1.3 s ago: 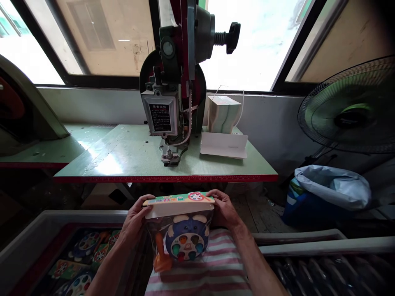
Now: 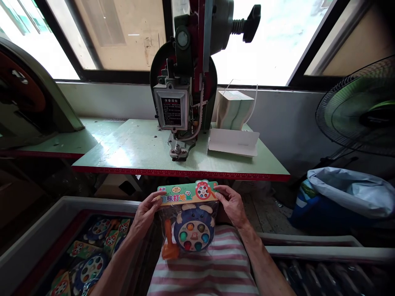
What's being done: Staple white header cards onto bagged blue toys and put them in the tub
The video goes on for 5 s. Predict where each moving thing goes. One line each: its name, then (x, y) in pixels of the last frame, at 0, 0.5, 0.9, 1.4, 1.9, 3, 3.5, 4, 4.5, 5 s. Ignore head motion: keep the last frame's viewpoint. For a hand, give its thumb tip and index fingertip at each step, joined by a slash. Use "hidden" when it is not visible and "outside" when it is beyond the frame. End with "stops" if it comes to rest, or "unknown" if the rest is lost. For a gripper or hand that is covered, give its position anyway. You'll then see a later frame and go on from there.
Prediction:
bagged blue toy with orange hammer: (191, 229) (190, 212) (192, 181) (192, 174) (183, 173) (177, 173) (159, 177) (165, 191) (172, 257) (92, 269)
white header card with printed front: (188, 193) (188, 182) (192, 150) (193, 144) (183, 142) (173, 142) (153, 145) (155, 156) (145, 220) outside
left hand: (163, 199)/(166, 193) (165, 188)/(164, 185) (170, 149)/(165, 150) (171, 142)/(166, 142) (162, 141)/(155, 143) (162, 145)/(166, 149) (142, 152)/(143, 154) (145, 164)/(150, 167) (143, 251)/(149, 239) outside
right hand: (215, 193)/(214, 189) (216, 181)/(220, 179) (216, 151)/(220, 152) (214, 144)/(218, 145) (206, 141)/(210, 142) (198, 138)/(199, 141) (176, 150)/(174, 154) (176, 153)/(175, 162) (163, 202)/(168, 211) (160, 218)/(162, 220)

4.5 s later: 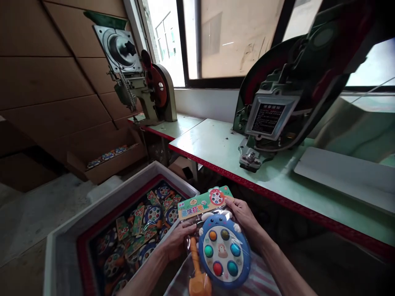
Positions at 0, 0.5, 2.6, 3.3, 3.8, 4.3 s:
bagged blue toy with orange hammer: (220, 250) (162, 212) hidden hidden hidden hidden
white header card with printed front: (204, 203) (137, 217) hidden hidden hidden hidden
left hand: (198, 225)/(203, 220) (149, 223)/(150, 220) (256, 201)/(259, 195) unknown
right hand: (225, 198)/(224, 208) (215, 209)/(214, 212) outside/(389, 181) unknown

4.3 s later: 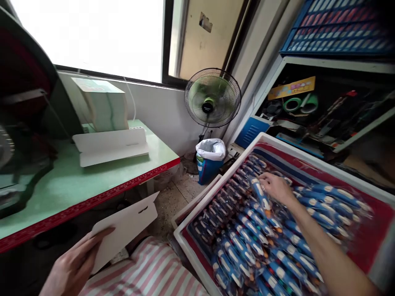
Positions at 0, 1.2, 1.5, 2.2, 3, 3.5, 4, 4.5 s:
bagged blue toy with orange hammer: (262, 197) (89, 295) outside outside outside outside outside outside
white header card with printed front: hidden (81, 266) (56, 270) (54, 250) (56, 239) (52, 245) (52, 263) (49, 256)
right hand: (261, 180)/(259, 180) (124, 214)/(123, 224) (113, 221)/(111, 227) (110, 219)/(111, 223) (111, 214)/(118, 216) (112, 216)/(118, 201) (114, 221)/(113, 223) (107, 221)/(105, 219)

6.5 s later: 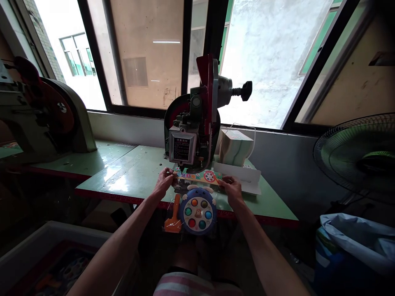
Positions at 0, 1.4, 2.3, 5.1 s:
bagged blue toy with orange hammer: (195, 211) (181, 208) (161, 209) hidden
white header card with printed front: (197, 175) (181, 174) (161, 174) hidden
left hand: (178, 175)/(172, 174) (172, 173)/(174, 178) (151, 179)/(152, 181) unknown
right hand: (218, 179)/(223, 180) (203, 180)/(198, 186) (184, 188)/(181, 192) (187, 202)/(190, 204)

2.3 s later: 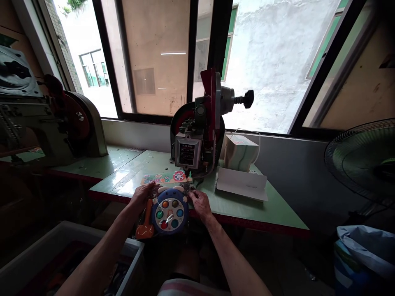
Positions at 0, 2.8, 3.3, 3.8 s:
white header card with printed front: hidden (229, 192) (237, 183) (235, 191)
right hand: (189, 192)/(186, 196) (192, 206)/(195, 208) (244, 181)/(242, 171) (249, 189)/(244, 190)

